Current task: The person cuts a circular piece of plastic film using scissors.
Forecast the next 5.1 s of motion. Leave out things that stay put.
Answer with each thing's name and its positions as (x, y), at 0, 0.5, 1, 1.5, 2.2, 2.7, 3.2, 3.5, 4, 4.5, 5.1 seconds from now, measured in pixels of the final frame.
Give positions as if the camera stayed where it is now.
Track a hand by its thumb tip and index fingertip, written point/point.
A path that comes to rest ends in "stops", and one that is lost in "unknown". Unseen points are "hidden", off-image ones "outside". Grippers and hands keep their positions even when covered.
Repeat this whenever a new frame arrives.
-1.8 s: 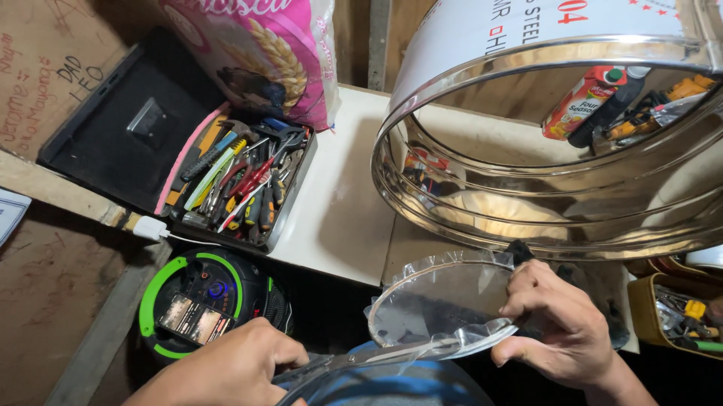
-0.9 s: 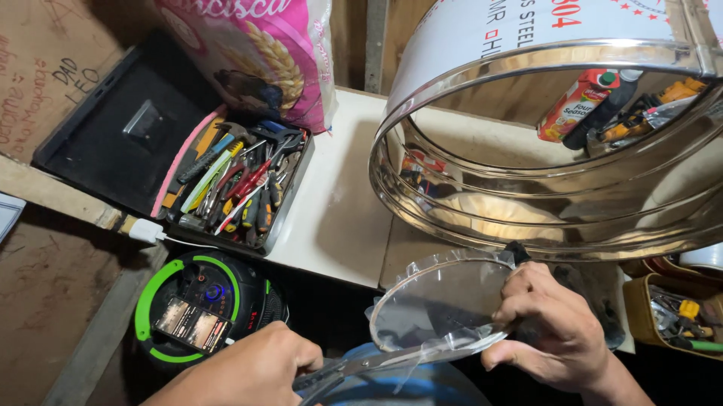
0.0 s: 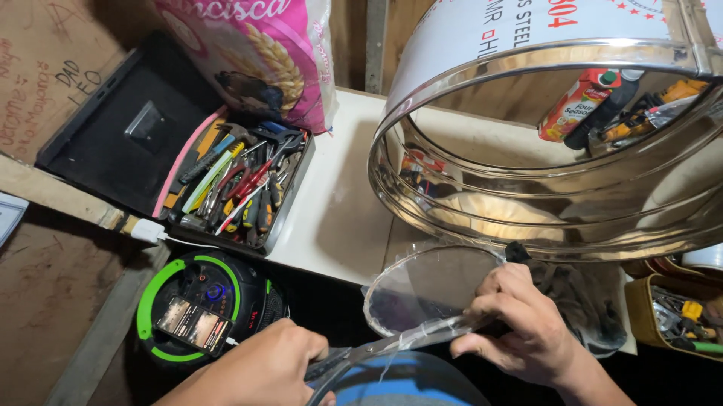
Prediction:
gray-handled scissors: (350, 355) (359, 346) (348, 347) (351, 359) (363, 355) (361, 354) (366, 351) (348, 350) (345, 365) (357, 359) (362, 352)
round hoop covered with clear plastic film: (438, 293) (432, 293) (425, 305) (433, 316) (439, 308) (440, 304) (438, 302) (447, 304) (444, 315) (444, 308) (444, 303)
left hand: (324, 398)/(297, 384) (333, 389)/(316, 373) (315, 386)/(298, 375) (311, 402)/(304, 388) outside/(302, 387) (320, 404)/(303, 382) (331, 403)/(315, 375) (302, 396)/(284, 378) outside/(287, 391) (319, 400)/(294, 389) (324, 405)/(306, 383)
right hand: (455, 351)/(471, 319) (435, 350)/(449, 310) (471, 322)/(459, 269) (475, 342)/(482, 317) (472, 361)/(485, 325) (459, 367)/(467, 326) (463, 359)/(468, 326) (471, 362)/(484, 323) (479, 373)/(490, 326) (472, 367)/(484, 327) (472, 366)/(483, 327)

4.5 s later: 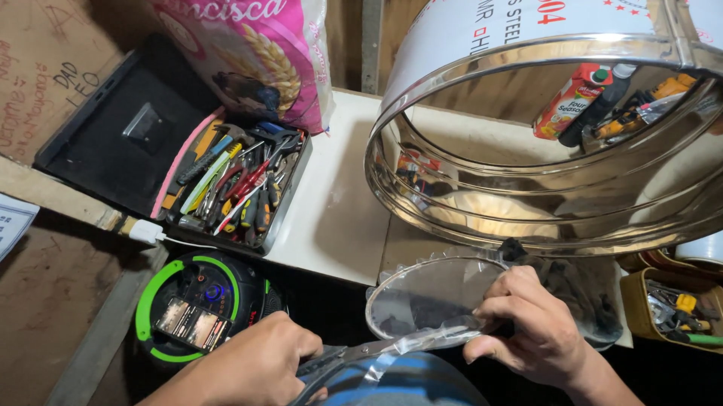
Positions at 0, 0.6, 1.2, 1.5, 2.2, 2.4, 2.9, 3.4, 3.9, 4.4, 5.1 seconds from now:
gray-handled scissors: (356, 353) (361, 346) (346, 351) (346, 353) (363, 349) (359, 351) (367, 345) (354, 345) (372, 354) (367, 344) (356, 349)
round hoop covered with clear plastic film: (441, 300) (440, 295) (440, 305) (443, 306) (440, 299) (440, 297) (442, 290) (436, 307) (454, 312) (457, 304) (458, 305)
left hand: (319, 394)/(294, 384) (324, 399)/(305, 377) (306, 403)/(296, 382) (303, 402)/(271, 377) (324, 392)/(305, 377) (325, 390)/(298, 378) (320, 380)/(305, 373) (316, 384)/(293, 368) (335, 394)/(312, 376) (325, 375)/(310, 364) (313, 385)/(297, 374)
right hand: (469, 357)/(480, 318) (468, 355)/(479, 318) (480, 360)/(488, 320) (480, 359)/(491, 320) (457, 356)/(470, 322) (458, 358)/(472, 322) (448, 353)/(464, 321) (486, 342)/(479, 306) (496, 364)/(513, 331) (499, 360)/(518, 326) (502, 362)/(521, 325)

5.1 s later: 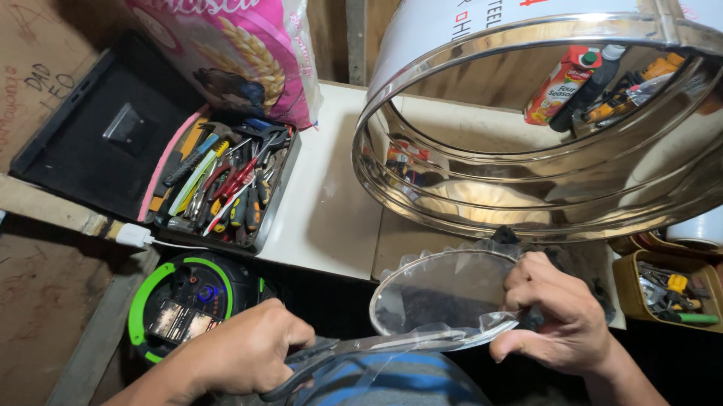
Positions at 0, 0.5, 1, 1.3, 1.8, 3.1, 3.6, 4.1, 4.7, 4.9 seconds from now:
gray-handled scissors: (348, 345) (356, 343) (365, 333) (363, 328) (350, 347) (360, 340) (366, 333) (372, 330) (371, 313) (372, 294)
round hoop covered with clear plastic film: (447, 297) (448, 295) (439, 286) (437, 283) (437, 303) (443, 298) (439, 290) (436, 285) (401, 282) (393, 270)
left hand: (306, 384)/(289, 373) (318, 384)/(294, 366) (308, 360)/(305, 355) (308, 357)/(300, 351) (318, 386)/(296, 374) (334, 379)/(301, 367) (329, 370)/(309, 360) (319, 358)/(313, 351) (326, 333)/(325, 325) (343, 314)/(337, 308)
right hand: (492, 353)/(510, 315) (487, 349)/(509, 314) (452, 347)/(471, 305) (448, 345)/(461, 278) (483, 331)/(482, 298) (469, 334)/(475, 296) (458, 334)/(462, 296) (458, 333)/(462, 292) (399, 310)/(399, 304) (397, 286)/(404, 285)

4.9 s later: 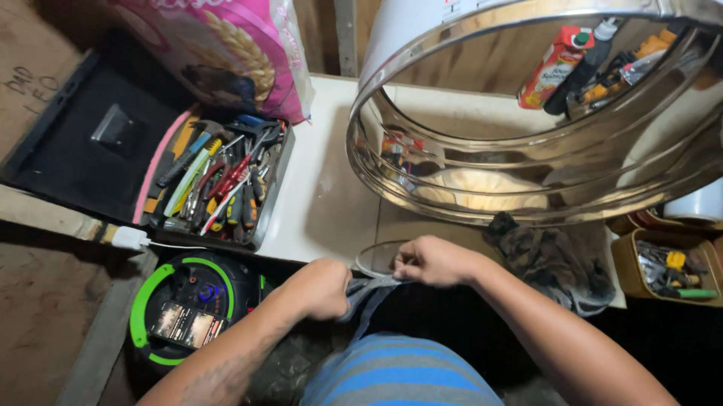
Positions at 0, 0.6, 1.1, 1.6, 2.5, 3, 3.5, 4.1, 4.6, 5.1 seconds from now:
gray-handled scissors: (371, 284) (370, 278) (360, 275) (360, 273) (361, 272) (364, 284) (345, 282) (346, 282) (346, 270) (348, 267)
round hoop covered with clear plastic film: (390, 259) (392, 255) (396, 255) (395, 254) (392, 256) (389, 254) (384, 257) (383, 255) (372, 252) (368, 252)
left hand: (342, 305)/(335, 300) (343, 298)/(335, 293) (334, 303)/(326, 292) (334, 304)/(324, 293) (336, 301)/(325, 291) (335, 302)/(329, 297) (317, 308)/(312, 300) (324, 309)/(314, 297) (323, 302)/(313, 289) (314, 289)/(309, 282)
right hand: (395, 275)/(402, 273) (394, 266)/(403, 262) (395, 256)/(407, 253) (392, 255)/(405, 252) (378, 252)/(390, 252) (371, 257)/(383, 258) (391, 285)/(391, 273) (385, 283)/(394, 277) (385, 257)/(395, 258) (376, 256)/(387, 256)

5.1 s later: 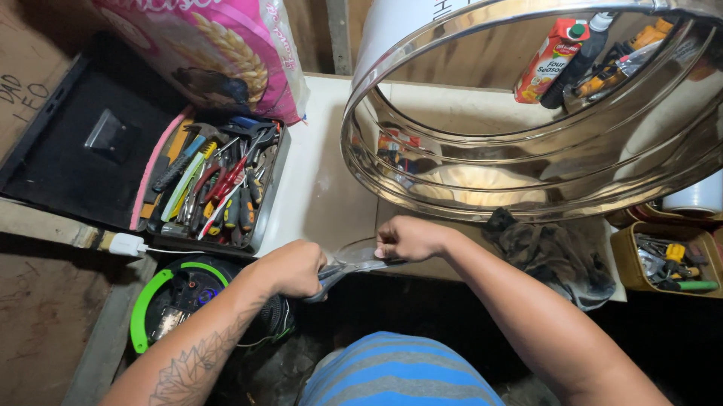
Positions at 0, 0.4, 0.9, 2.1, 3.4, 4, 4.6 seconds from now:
left hand: (315, 291)/(310, 284) (306, 295)/(303, 290) (315, 295)/(311, 287) (323, 298)/(316, 286) (316, 297)/(308, 285) (332, 298)/(323, 286) (321, 295)/(315, 283)

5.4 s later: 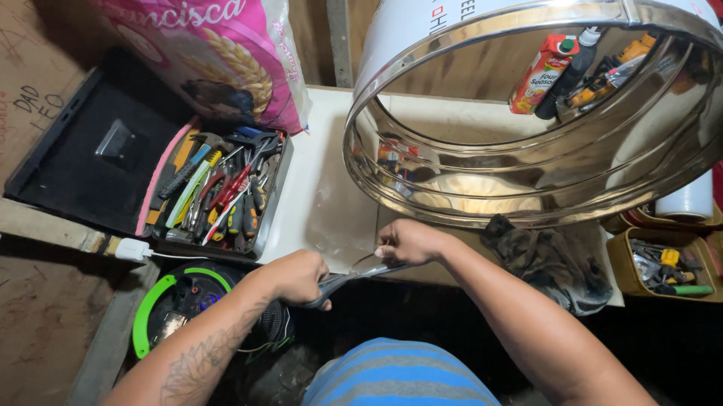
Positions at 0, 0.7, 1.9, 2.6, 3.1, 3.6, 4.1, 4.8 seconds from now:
gray-handled scissors: (350, 276) (350, 275) (351, 270) (365, 274) (363, 276) (371, 271) (368, 277) (370, 282)
round hoop covered with clear plastic film: (380, 262) (388, 260) (382, 257) (399, 257) (398, 259) (396, 262) stops
left hand: (328, 308)/(317, 296) (321, 300)/(319, 295) (316, 285)/(317, 282) (334, 289)/(335, 284) (336, 302)/(331, 291) (352, 298)/(341, 285) (347, 306)/(334, 297) (350, 306)/(335, 299)
right hand: (376, 255)/(384, 257) (378, 241)/(387, 245) (382, 262)/(392, 262) (392, 240)/(394, 251) (403, 264)/(413, 264) (401, 261)/(412, 262) (394, 259)/(406, 263) (392, 257)/(400, 263)

